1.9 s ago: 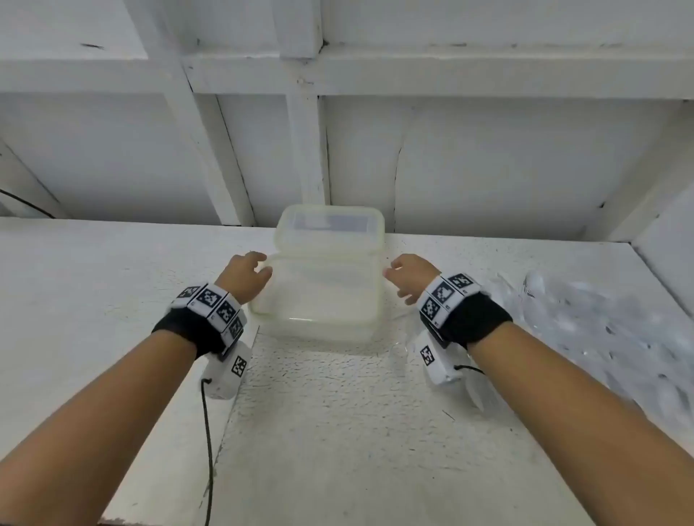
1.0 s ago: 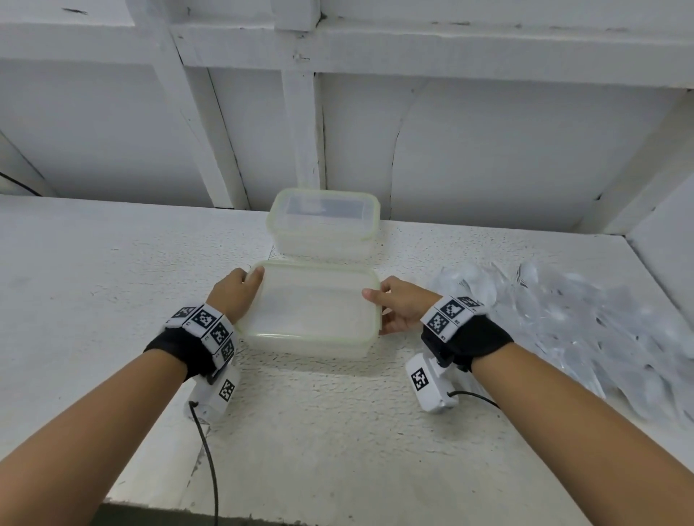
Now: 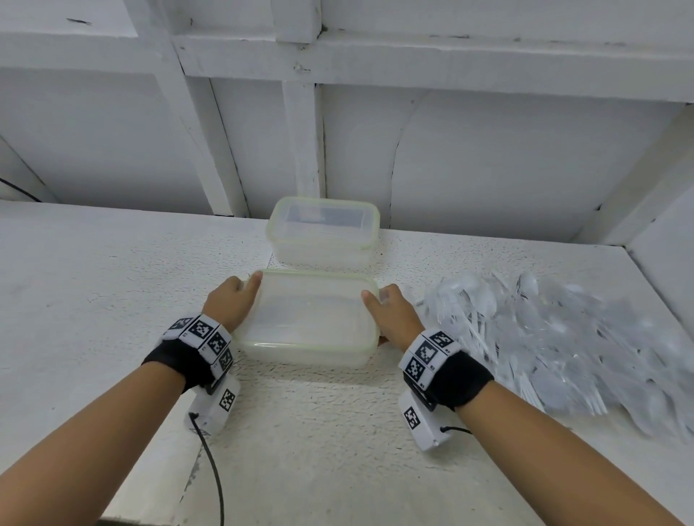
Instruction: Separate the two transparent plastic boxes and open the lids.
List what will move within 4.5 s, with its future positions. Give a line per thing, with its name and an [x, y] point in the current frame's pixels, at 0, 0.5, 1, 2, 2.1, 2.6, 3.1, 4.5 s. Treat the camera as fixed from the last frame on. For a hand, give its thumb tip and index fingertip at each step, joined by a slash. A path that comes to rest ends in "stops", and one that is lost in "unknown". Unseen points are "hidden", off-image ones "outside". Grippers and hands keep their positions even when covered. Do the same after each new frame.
large clear plastic box: [310, 323] [313, 332] [315, 329] [302, 347] [303, 347] [303, 347] [307, 363] [322, 327]
large clear lid with green seal: [310, 310] [312, 321] [312, 318] [300, 339] [302, 340] [301, 339] [301, 273] [319, 328]
left hand: [257, 271]/[246, 295] [263, 308]/[252, 327] [285, 323]/[291, 330] [272, 337]/[267, 337] [266, 334]/[266, 337] [266, 335]/[263, 343] [266, 246]/[282, 260] [270, 274]/[263, 297]
right hand: [364, 288]/[374, 296] [371, 318]/[380, 326] [365, 330]/[371, 342] [333, 309]/[331, 320] [331, 308]/[328, 321] [335, 304]/[339, 310] [323, 305]/[316, 264] [405, 326]/[394, 331]

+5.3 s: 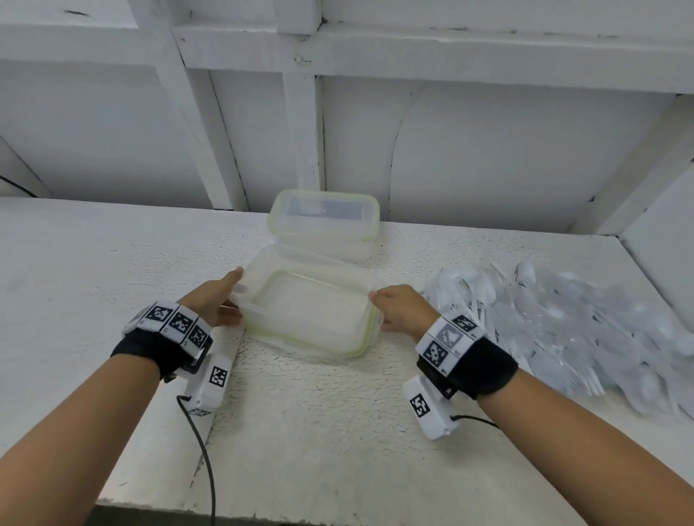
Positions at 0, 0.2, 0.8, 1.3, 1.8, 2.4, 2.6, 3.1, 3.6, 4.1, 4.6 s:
large clear plastic box: [308, 302] [317, 299] [317, 268] stops
left hand: [246, 270]/[251, 295] [252, 276]/[257, 301] [258, 199]/[260, 208] [277, 206]/[280, 208] [276, 208]/[278, 209] [276, 207]/[278, 225] [280, 229]/[275, 244] [287, 235]/[292, 252] stops
right hand: [368, 294]/[369, 312] [378, 287]/[380, 301] [382, 205]/[383, 211] [371, 208]/[373, 215] [371, 204]/[379, 207] [371, 206]/[375, 213] [368, 223]/[368, 230] [361, 234]/[365, 247] [361, 234]/[367, 244] stops

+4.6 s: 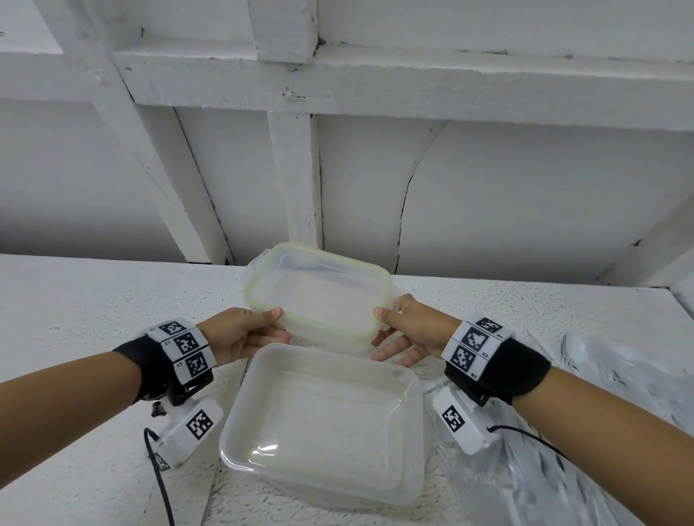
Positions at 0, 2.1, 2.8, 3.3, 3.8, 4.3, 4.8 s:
small clear plastic box: [320, 304] [318, 307] [318, 312] [319, 292] [326, 289] [346, 297] [335, 296]
small clear lid with green seal: [319, 292] [318, 296] [305, 253] [386, 257] [354, 315] [323, 317] [323, 317]
left hand: [280, 310]/[289, 333] [281, 315]/[280, 335] [260, 226]/[282, 257] [250, 275]/[248, 291] [260, 269]/[260, 279] [289, 274]/[281, 291] [274, 276]/[276, 288]
right hand: [372, 307]/[382, 313] [340, 259]/[344, 266] [353, 263]/[337, 245] [418, 241]/[411, 226] [392, 262]/[387, 277] [405, 270]/[412, 289] [395, 291]/[394, 298]

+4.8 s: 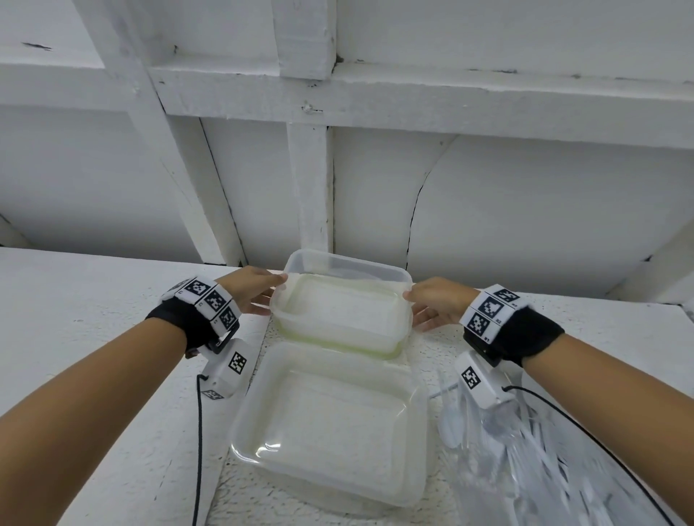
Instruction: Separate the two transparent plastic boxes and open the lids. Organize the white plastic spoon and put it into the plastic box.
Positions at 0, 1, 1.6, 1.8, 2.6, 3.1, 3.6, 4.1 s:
large clear plastic box: [332, 423] [332, 423] [327, 426] [329, 426] [300, 414] [308, 419] stops
small clear plastic box: [344, 300] [320, 296] stops
left hand: [286, 279]/[287, 290] [249, 291]/[247, 304] [259, 374]/[263, 403] [256, 378]/[264, 399] [236, 362]/[240, 384] [325, 362]/[335, 356] [484, 430]/[480, 384] [469, 452]/[460, 416]
right hand: [403, 297]/[401, 305] [408, 304]/[405, 312] [415, 416]/[409, 413] [409, 422]/[409, 423] [377, 404]/[383, 407] [499, 409]/[489, 400] [534, 479]/[521, 440] [523, 468]/[509, 448]

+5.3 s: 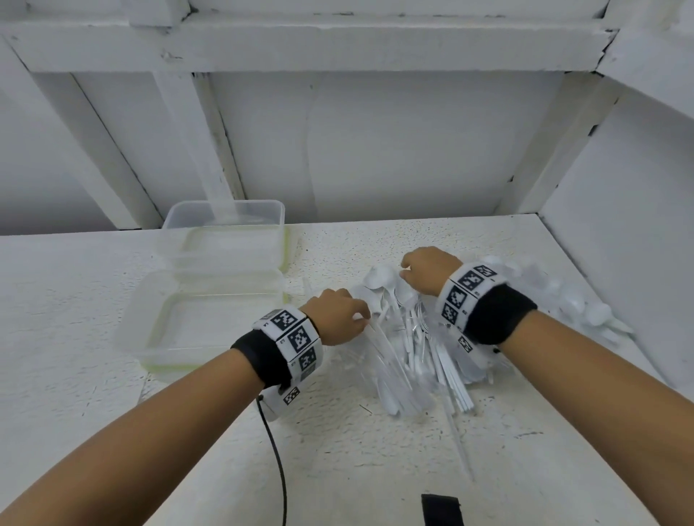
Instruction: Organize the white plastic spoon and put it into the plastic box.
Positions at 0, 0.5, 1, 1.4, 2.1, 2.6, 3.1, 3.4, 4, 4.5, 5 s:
bunch of white plastic spoons: [406, 295] [410, 279] [480, 217] [435, 239] [412, 267] [408, 294] [445, 244] [457, 252] [463, 248] [421, 256] [398, 272]
bunch of white plastic spoons: hidden hidden hidden [393, 293] [312, 232] [337, 267] [382, 289] [392, 294] [395, 295] [346, 264] [334, 274]
left hand: [366, 319]/[368, 316] [364, 277]/[362, 278] [422, 286]/[400, 282] [397, 266]/[388, 275] [320, 231]/[318, 234] [346, 270]/[342, 280] [380, 298]/[371, 303] [391, 305]/[383, 304] [392, 309]/[384, 313] [348, 270]/[350, 281] [335, 273]/[335, 287]
right hand: [402, 270]/[407, 274] [419, 254]/[416, 257] [493, 192]/[485, 178] [445, 228]/[431, 224] [413, 273]/[420, 278] [405, 294]/[417, 297] [452, 235]/[451, 231] [462, 238]/[456, 238] [463, 240]/[454, 229] [409, 283]/[418, 274] [401, 292]/[407, 289]

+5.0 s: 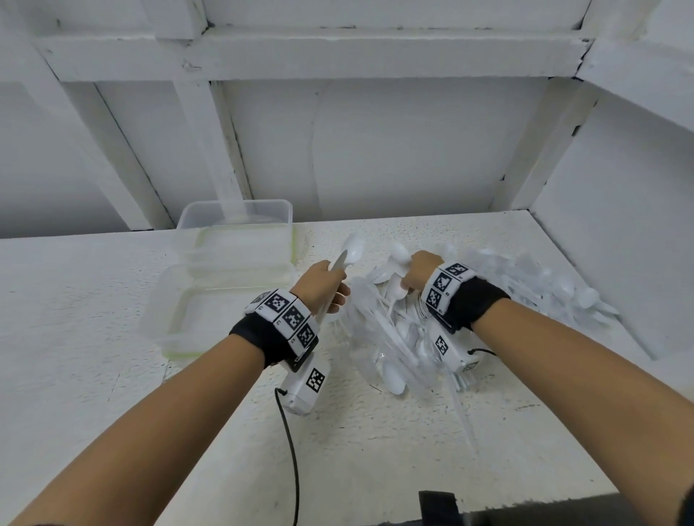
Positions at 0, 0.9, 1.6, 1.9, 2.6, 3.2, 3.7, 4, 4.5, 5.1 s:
bunch of white plastic spoons: [401, 262] [462, 242] [447, 250] [449, 249] [364, 243] [339, 286] [363, 272] [372, 268] [349, 288] [383, 280]
bunch of white plastic spoons: [343, 264] [401, 270] [396, 275] [399, 245] [294, 238] [298, 270] [310, 295] [282, 283] [323, 318] [324, 333]
left hand: [344, 263]/[344, 276] [386, 273]/[376, 281] [374, 280]/[367, 276] [388, 253]/[382, 267] [310, 235]/[321, 237] [317, 271]/[317, 283] [324, 283]/[334, 290] [293, 277]/[301, 278] [308, 260]/[346, 282] [314, 264]/[331, 288]
right hand: [405, 281]/[411, 278] [452, 237]/[458, 248] [439, 246]/[441, 255] [440, 243]/[441, 249] [338, 235]/[340, 248] [315, 278]/[323, 293] [346, 261]/[355, 276] [360, 254]/[365, 270] [324, 278]/[334, 280] [355, 266]/[359, 279]

